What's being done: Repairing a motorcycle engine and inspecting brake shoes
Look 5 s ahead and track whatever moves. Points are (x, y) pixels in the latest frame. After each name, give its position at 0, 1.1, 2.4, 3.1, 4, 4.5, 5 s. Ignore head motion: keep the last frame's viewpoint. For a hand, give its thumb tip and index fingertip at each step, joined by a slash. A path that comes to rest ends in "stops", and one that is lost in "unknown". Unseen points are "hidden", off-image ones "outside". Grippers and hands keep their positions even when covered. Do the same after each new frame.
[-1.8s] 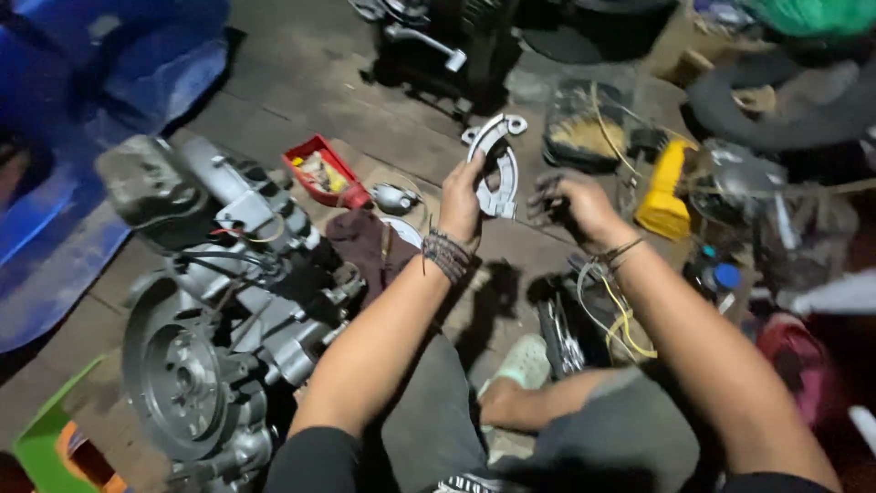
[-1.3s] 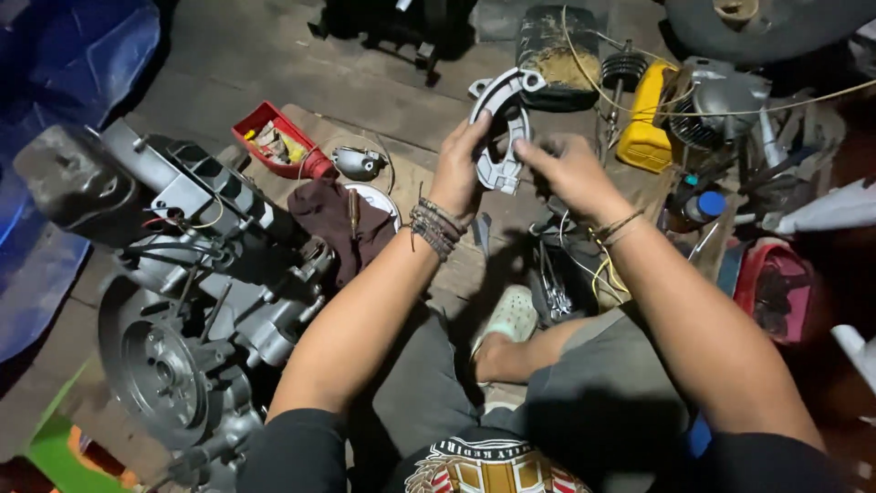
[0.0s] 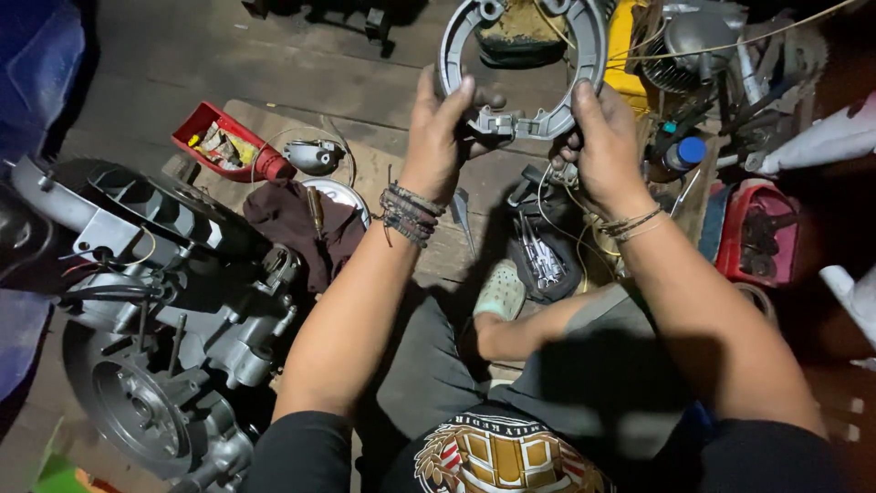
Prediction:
curved silver brake shoe: (450, 62) (416, 45) (393, 70) (493, 87) (500, 95) (490, 103) (473, 92)
curved silver brake shoe: (590, 68) (556, 100) (503, 180) (541, 226) (538, 224) (526, 208) (530, 211)
left hand: (471, 81)/(437, 61) (371, 59)/(386, 24) (396, 102)/(393, 78) (475, 116)/(486, 101) (487, 115)/(498, 95) (496, 120)/(490, 100) (481, 116)/(472, 96)
right hand: (580, 85)/(567, 104) (529, 131)/(519, 143) (523, 157)/(517, 141) (527, 148)/(516, 137) (521, 154)/(517, 148) (515, 158)/(518, 142) (527, 147)/(524, 123)

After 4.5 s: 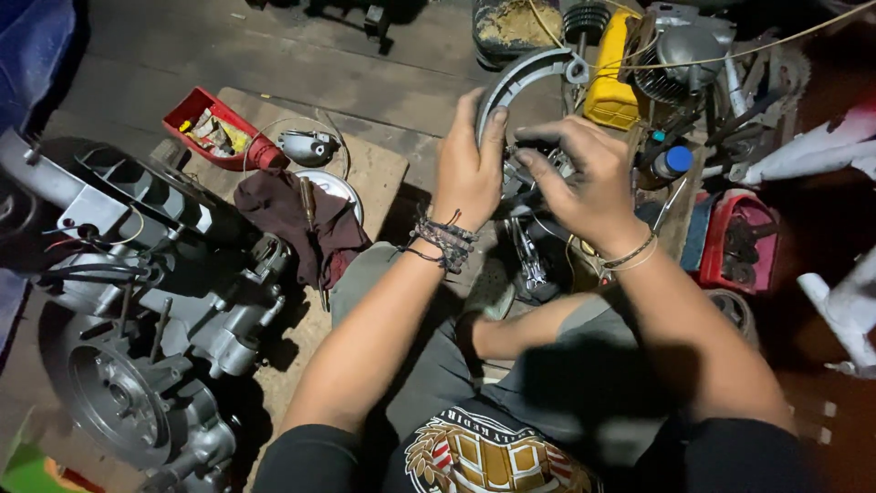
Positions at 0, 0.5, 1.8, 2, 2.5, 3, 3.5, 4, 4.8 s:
curved silver brake shoe: (494, 97) (479, 84) (425, 72) (454, 79) (483, 93) (470, 90) (471, 90) (476, 92) (488, 105)
curved silver brake shoe: (526, 203) (530, 204) (581, 115) (580, 124) (578, 132) (595, 111) (591, 112) (567, 126) (562, 143)
small dark coil spring: (526, 147) (518, 141) (473, 131) (494, 145) (518, 159) (521, 150) (524, 153) (525, 158) (520, 166)
left hand: (501, 113)/(494, 95) (486, 108)/(477, 89) (436, 88)/(435, 84) (464, 101)/(461, 97) (491, 113)/(488, 106) (479, 115)/(474, 103) (480, 118)/(476, 103) (480, 115)/(485, 115) (495, 120)/(491, 113)
right hand: (518, 151)/(521, 135) (531, 140)/(528, 117) (580, 106)/(571, 72) (578, 113)/(577, 69) (579, 114)/(615, 47) (597, 100)/(632, 49) (594, 100)/(609, 59) (572, 112)/(571, 82) (555, 119)/(567, 89)

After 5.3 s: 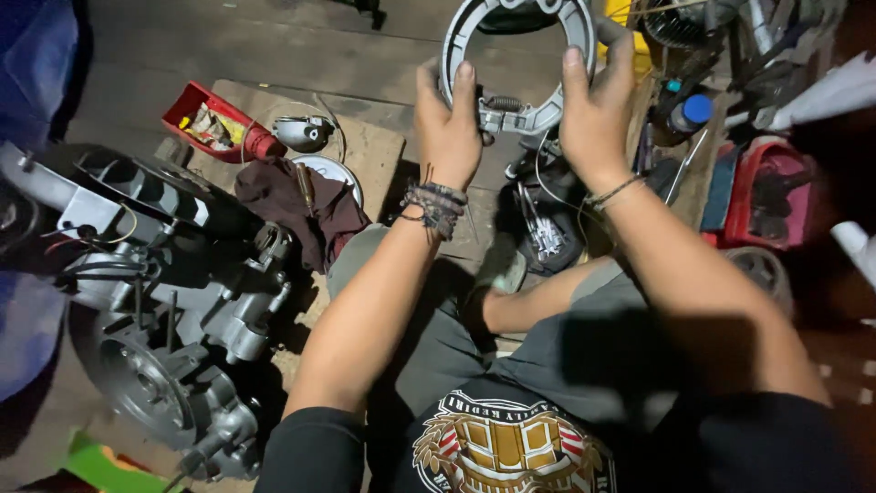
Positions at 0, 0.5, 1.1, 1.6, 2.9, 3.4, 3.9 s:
curved silver brake shoe: (453, 51) (530, 60) (547, 81) (556, 97) (538, 122) hidden hidden
curved silver brake shoe: (580, 62) (619, 90) (612, 86) (602, 97) (566, 114) hidden hidden
small dark coil spring: (504, 103) (566, 92) (572, 105) (574, 116) hidden hidden hidden
left hand: (463, 67)/(456, 66) (549, 78)/(529, 62) (562, 96)/(541, 89) (567, 110)/(552, 102) (523, 136)/(508, 124) (435, 162)/(410, 149) (311, 157)/(282, 134)
right hand: (575, 52)/(593, 21) (627, 67)/(642, 39) (606, 98)/(622, 87) (608, 107)/(609, 107) (547, 143)/(552, 142) (528, 185)/(538, 178) (434, 187)/(434, 149)

